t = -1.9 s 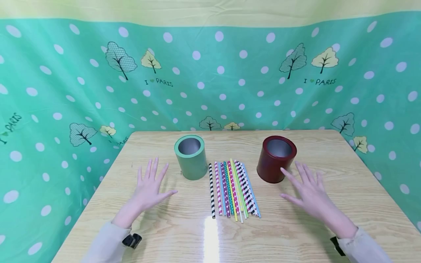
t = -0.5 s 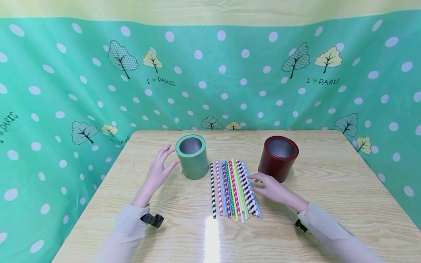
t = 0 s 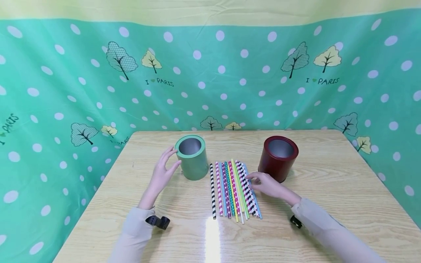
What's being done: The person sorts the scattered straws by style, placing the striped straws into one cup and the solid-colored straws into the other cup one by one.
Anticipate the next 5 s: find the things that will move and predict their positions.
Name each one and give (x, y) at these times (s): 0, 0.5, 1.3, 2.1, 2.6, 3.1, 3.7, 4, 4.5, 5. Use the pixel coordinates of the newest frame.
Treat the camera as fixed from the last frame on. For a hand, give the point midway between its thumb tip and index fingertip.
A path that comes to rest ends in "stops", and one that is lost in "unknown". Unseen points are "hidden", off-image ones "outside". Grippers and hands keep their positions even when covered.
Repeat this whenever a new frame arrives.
white straw with pink dots: (249, 188) (249, 189) (250, 189) (242, 176) (233, 159) (224, 137) (214, 129) (205, 139) (190, 158) (190, 158)
right hand: (246, 183) (245, 183) (241, 184) (238, 168) (230, 151) (222, 136) (211, 128) (203, 133) (212, 143) (221, 157)

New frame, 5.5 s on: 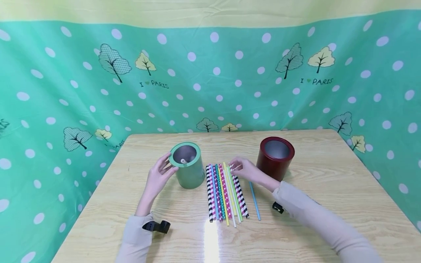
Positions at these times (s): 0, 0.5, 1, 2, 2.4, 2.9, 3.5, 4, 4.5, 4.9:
black and white striped straw: (240, 191) (240, 191) (240, 190) (242, 191) (243, 191) (242, 183) (236, 173) (231, 161) (227, 147) (220, 138)
right hand: (228, 169) (233, 175) (234, 179) (233, 182) (233, 181) (235, 171) (232, 159) (229, 150) (228, 139) (221, 132)

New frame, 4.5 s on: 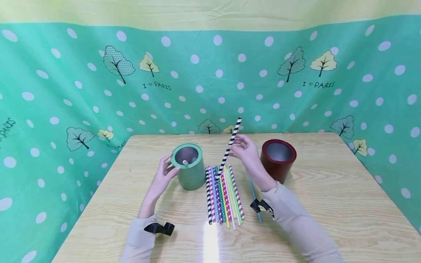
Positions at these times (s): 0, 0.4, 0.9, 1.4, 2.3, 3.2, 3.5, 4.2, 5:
black and white striped straw: (229, 148) (222, 140) (210, 137) (197, 157) stops
right hand: (230, 141) (224, 133) (210, 134) (204, 141) (218, 162) (230, 175) (230, 177) (230, 182) (230, 182)

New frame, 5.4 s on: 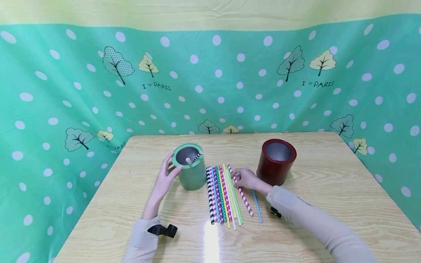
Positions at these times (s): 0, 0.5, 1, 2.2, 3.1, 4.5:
pink and white striped straw: (240, 190) (240, 189) (237, 182) (225, 153) (220, 135) (199, 152)
right hand: (230, 182) (230, 180) (229, 171) (222, 145) (219, 130) (202, 138)

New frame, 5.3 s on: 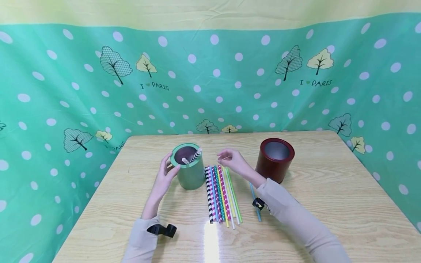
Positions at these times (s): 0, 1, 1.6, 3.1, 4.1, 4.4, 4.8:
thick pale yellow straw: (229, 190) (229, 190) (229, 190) (230, 191) (232, 188) (230, 181) (230, 170)
thin green straw: (235, 195) (235, 195) (235, 195) (245, 195) stops
right hand: (216, 159) (223, 175) (223, 178) (221, 182) (223, 179) (223, 171) (225, 160)

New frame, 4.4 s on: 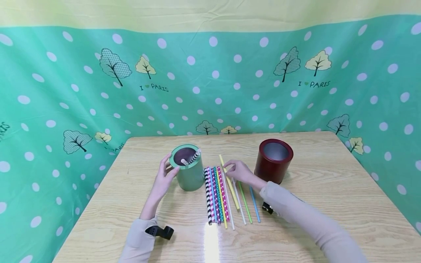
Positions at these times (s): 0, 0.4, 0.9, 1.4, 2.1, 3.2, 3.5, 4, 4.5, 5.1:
thick pale yellow straw: (230, 182) (230, 171) (228, 159) (223, 148) (214, 136) (194, 152) (184, 153) stops
right hand: (222, 172) (224, 161) (225, 149) (221, 140) (213, 131) (196, 140) (201, 143) (208, 155) (212, 170) (216, 178)

